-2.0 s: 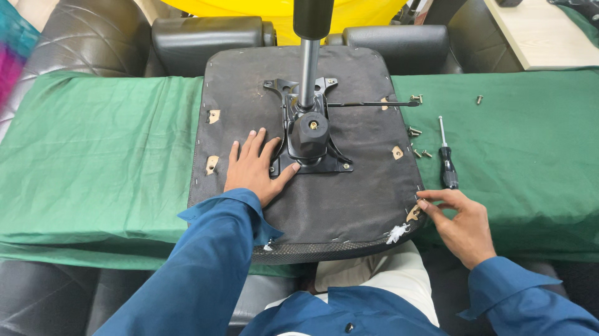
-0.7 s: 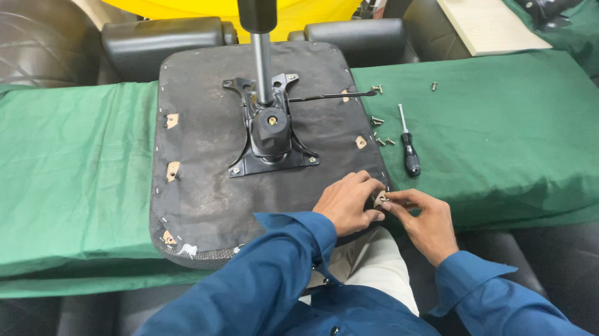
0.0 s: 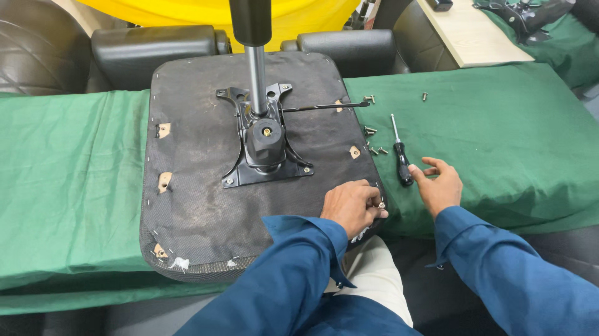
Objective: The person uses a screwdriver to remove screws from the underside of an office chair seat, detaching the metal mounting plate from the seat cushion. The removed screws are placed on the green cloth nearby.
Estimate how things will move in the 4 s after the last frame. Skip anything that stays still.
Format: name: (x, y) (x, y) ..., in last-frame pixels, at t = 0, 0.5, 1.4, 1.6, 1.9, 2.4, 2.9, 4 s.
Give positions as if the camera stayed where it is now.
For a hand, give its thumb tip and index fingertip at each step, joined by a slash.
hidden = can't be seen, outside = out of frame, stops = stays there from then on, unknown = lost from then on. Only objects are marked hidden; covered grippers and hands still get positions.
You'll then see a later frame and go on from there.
black-handled screwdriver: (400, 154) (399, 151) (475, 157) (472, 165) (462, 190) (433, 210) (401, 215) (399, 161)
right hand: (409, 168)/(423, 160) (398, 167)/(412, 166) (532, 93)/(535, 93) (491, 113)/(529, 99) (464, 137)/(503, 125) (441, 153)/(478, 143) (427, 175)/(451, 148) (441, 156)/(455, 132)

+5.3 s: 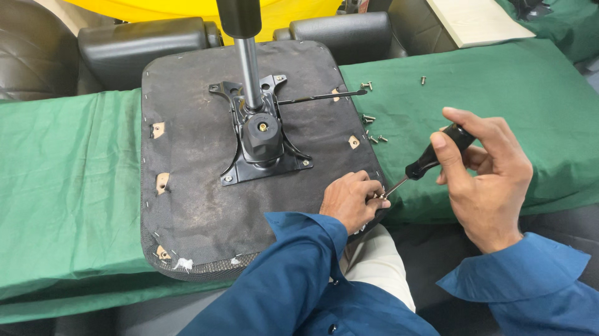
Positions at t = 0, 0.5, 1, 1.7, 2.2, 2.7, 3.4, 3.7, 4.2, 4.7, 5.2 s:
right hand: (439, 139)/(449, 110) (443, 137)/(451, 110) (431, 138)/(438, 111) (451, 134)/(444, 102) (446, 137)/(444, 108) (446, 143)/(450, 109) (437, 136)/(445, 107) (450, 139)/(457, 105) (445, 134)/(450, 107) (436, 136)/(442, 110) (432, 138)/(439, 113)

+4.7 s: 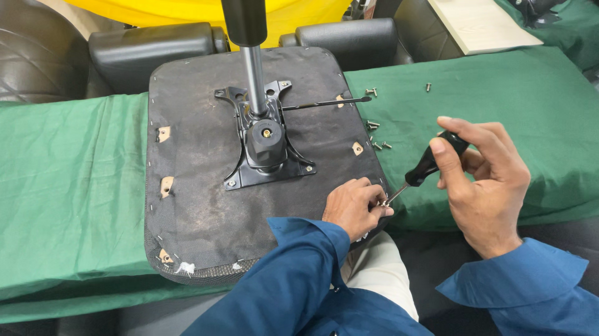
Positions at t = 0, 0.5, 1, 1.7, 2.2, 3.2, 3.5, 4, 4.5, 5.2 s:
right hand: (438, 143)/(444, 118) (433, 145)/(441, 121) (435, 148)/(446, 122) (444, 150)/(448, 119) (430, 150)/(442, 126) (441, 143)/(449, 122) (448, 147)/(450, 116) (444, 146)/(451, 119) (445, 145)/(450, 119) (455, 143)/(442, 115)

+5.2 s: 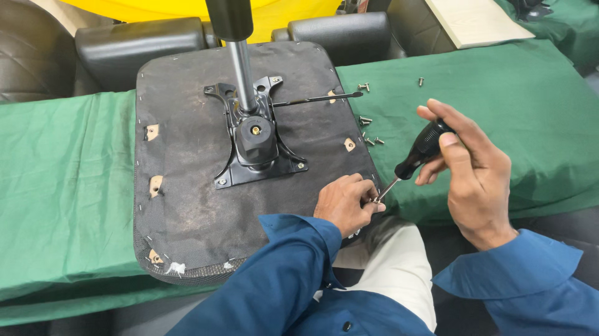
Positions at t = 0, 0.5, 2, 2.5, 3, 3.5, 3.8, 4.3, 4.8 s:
left hand: (384, 208)/(372, 202) (383, 208)/(371, 202) (381, 204)/(371, 197) (380, 202)/(370, 194) (381, 202)/(369, 195) (381, 202)/(371, 195) (379, 203)/(370, 197) (375, 204)/(370, 195) (352, 212)/(352, 190)
right hand: (445, 138)/(432, 110) (446, 146)/(439, 116) (437, 143)/(440, 118) (427, 142)/(431, 115) (438, 141)/(436, 109) (437, 141)/(435, 119) (428, 140)/(438, 127) (436, 145)/(446, 130) (439, 157)/(449, 134)

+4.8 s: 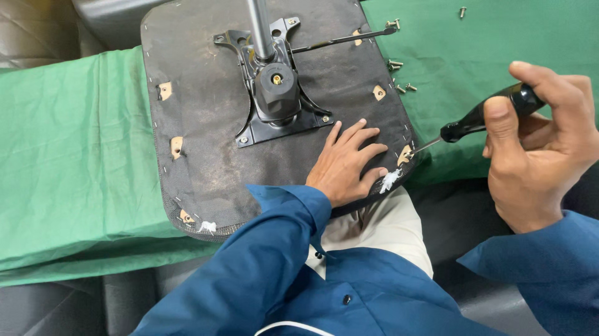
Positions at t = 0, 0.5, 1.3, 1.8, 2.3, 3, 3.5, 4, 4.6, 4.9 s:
left hand: (384, 174)/(384, 150) (382, 174)/(383, 149) (390, 183)/(382, 150) (390, 184)/(382, 151) unknown
right hand: (499, 104)/(515, 73) (495, 107)/(517, 86) (510, 112)/(530, 68) (506, 112)/(529, 67) (504, 111)/(524, 67) (497, 104)/(516, 76) (524, 97)/(537, 52) (520, 96)/(518, 64) (512, 98)/(510, 57) (507, 97)/(513, 60)

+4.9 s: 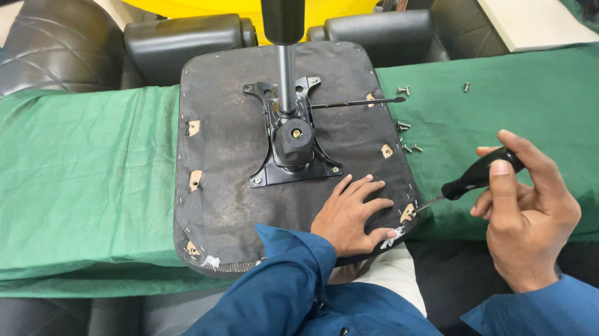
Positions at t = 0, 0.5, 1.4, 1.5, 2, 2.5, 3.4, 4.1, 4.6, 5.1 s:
left hand: (394, 237)/(389, 205) (393, 238)/(388, 204) (398, 245)/(409, 206) (398, 244)/(409, 205) (397, 242)/(408, 205) (397, 242)/(408, 205) (396, 240)/(407, 203) (396, 237)/(406, 201) stops
right hand: (500, 168)/(505, 138) (507, 175)/(513, 141) (504, 188)/(509, 146) (497, 186)/(508, 146) (503, 181)/(512, 139) (520, 181)/(521, 144) (488, 161)/(493, 134) (493, 167)/(505, 127) (489, 165)/(499, 129) (487, 163)/(505, 134)

